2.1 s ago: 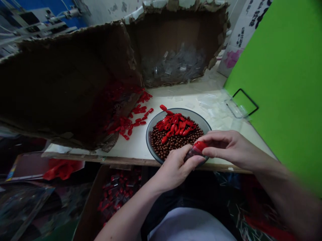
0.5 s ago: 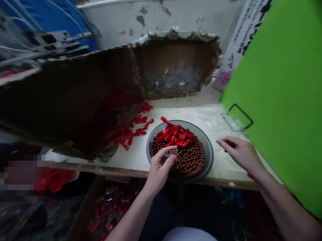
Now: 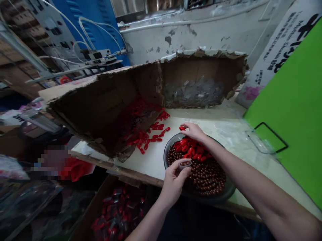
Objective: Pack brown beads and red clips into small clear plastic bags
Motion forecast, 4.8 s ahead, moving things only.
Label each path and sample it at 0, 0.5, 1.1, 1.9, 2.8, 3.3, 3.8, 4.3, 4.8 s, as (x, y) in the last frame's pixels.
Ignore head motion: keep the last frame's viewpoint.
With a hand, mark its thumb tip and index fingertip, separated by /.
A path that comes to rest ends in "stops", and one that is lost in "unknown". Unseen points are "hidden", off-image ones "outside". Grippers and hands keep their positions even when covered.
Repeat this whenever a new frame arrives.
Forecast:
small clear plastic container: (185, 167) (190, 164) (198, 170) (210, 187) (212, 186) hidden hidden hidden hidden
red plastic cap: (183, 127) (198, 153) (202, 166) (219, 178) (220, 180) hidden hidden hidden hidden
small clear plastic container: hidden hidden hidden hidden hidden hidden (258, 168) (213, 167) (207, 168)
left hand: (189, 167)/(190, 161) (195, 164)/(198, 160) (207, 173)/(206, 177) (216, 174)/(217, 187) (208, 168)/(213, 190) unknown
right hand: (181, 130)/(180, 126) (203, 156)/(192, 148) (206, 170)/(197, 160) (227, 139)/(198, 137) (243, 135)/(223, 133) (257, 178)/(256, 173) (255, 165)/(249, 160) (206, 165)/(210, 163) (210, 169)/(210, 172)

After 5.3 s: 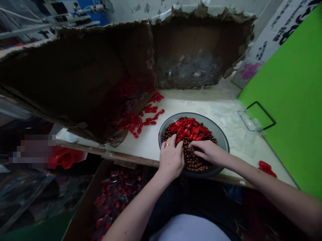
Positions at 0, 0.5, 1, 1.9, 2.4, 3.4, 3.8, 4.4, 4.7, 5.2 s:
small clear plastic container: (194, 149) (200, 143) (201, 144) (198, 137) (196, 139) (184, 139) (193, 141) (190, 142) (191, 143) (191, 145)
red plastic cap: hidden hidden hidden hidden hidden (204, 136) (208, 135) (198, 136) (198, 137) (194, 138)
left hand: (181, 150)/(183, 142) (189, 146)/(193, 134) (183, 142)/(185, 134) (192, 135)/(197, 133) (199, 137)/(199, 135) (185, 140)/(184, 135) (194, 142)/(194, 139) (195, 143)/(195, 140) stops
right hand: (193, 152)/(189, 151) (200, 146)/(195, 140) (202, 149)/(198, 146) (202, 144)/(205, 132) (203, 142)/(201, 132) (207, 136)/(203, 135) (205, 140)/(205, 134) (201, 140)/(194, 133) (199, 141)/(196, 134) (201, 142)/(195, 135)

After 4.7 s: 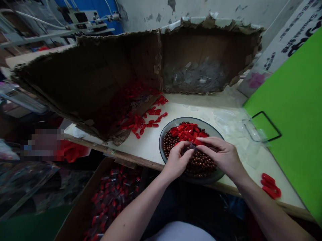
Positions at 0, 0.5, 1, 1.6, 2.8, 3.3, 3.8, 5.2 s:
small clear plastic container: (191, 148) (190, 150) (193, 154) (203, 169) (118, 168) hidden hidden hidden
red plastic cap: (198, 142) (194, 143) (196, 145) (214, 167) (122, 162) hidden hidden hidden
small clear plastic container: hidden hidden hidden hidden hidden (235, 150) (206, 147) (197, 144)
left hand: (193, 149)/(194, 146) (195, 149)/(196, 146) (197, 150)/(199, 149) (212, 163)/(210, 166) (119, 161)/(120, 167) (119, 163)/(116, 161) (177, 142)/(181, 138) (194, 141)/(200, 141)
right hand: (199, 146)/(196, 140) (200, 147)/(195, 140) (201, 150)/(195, 142) (187, 134)/(178, 137) (236, 135)/(235, 133) (232, 148)/(232, 144) (210, 147)/(205, 148) (197, 150)/(202, 144)

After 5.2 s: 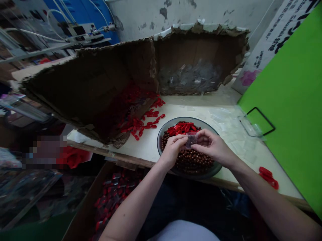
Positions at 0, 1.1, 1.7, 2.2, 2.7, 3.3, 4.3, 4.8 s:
small clear plastic container: (191, 141) (173, 136) (176, 137) (186, 142) (187, 145) (196, 154) (138, 166) hidden
red plastic cap: hidden hidden (195, 133) (193, 137) (190, 140) (202, 149) (142, 161) hidden
left hand: (188, 138)/(194, 138) (175, 133)/(176, 134) (181, 138)/(182, 136) (190, 141)/(192, 144) (189, 143)/(190, 147) (196, 143)/(196, 156) (138, 160)/(139, 168) (115, 175)/(114, 174)
right hand: (192, 147)/(196, 140) (196, 141)/(197, 140) (198, 137)/(197, 134) (199, 142)/(191, 133) (198, 145)/(188, 136) (201, 130)/(193, 124) (228, 131)/(222, 129) (234, 145)/(238, 143)

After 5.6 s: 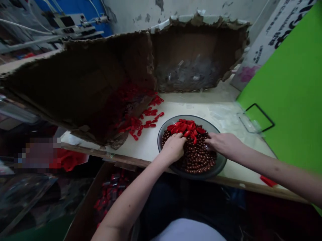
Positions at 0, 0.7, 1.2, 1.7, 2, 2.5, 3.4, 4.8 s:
small clear plastic container: (209, 146) (195, 148) (197, 139) (199, 143) (196, 141) (193, 138) (180, 138) (185, 142)
left hand: (180, 145)/(187, 144) (176, 143)/(186, 140) (197, 147)/(197, 134) (199, 153)/(202, 136) (194, 150)/(200, 136) (193, 147)/(196, 131) (183, 136)/(184, 135) (191, 144)/(194, 141)
right hand: (208, 145)/(209, 146) (191, 153)/(187, 149) (199, 144)/(192, 136) (206, 142)/(198, 133) (203, 141)/(196, 133) (198, 136)/(193, 129) (194, 135)/(197, 133) (198, 140)/(194, 134)

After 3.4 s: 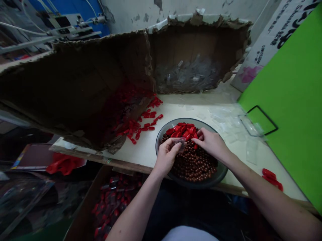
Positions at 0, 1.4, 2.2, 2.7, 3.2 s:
small clear plastic container: (179, 144) (185, 149) (184, 149) (182, 150) (184, 153)
red plastic cap: hidden (193, 145) (189, 145) (184, 141) (189, 145)
left hand: (182, 143)/(184, 141) (190, 151)/(193, 148) (188, 150)/(190, 151) (185, 145)/(186, 148) (189, 145)/(189, 152)
right hand: (194, 140)/(197, 137) (198, 148)/(193, 141) (192, 149)/(188, 142) (188, 149)/(183, 136) (195, 146)/(192, 132)

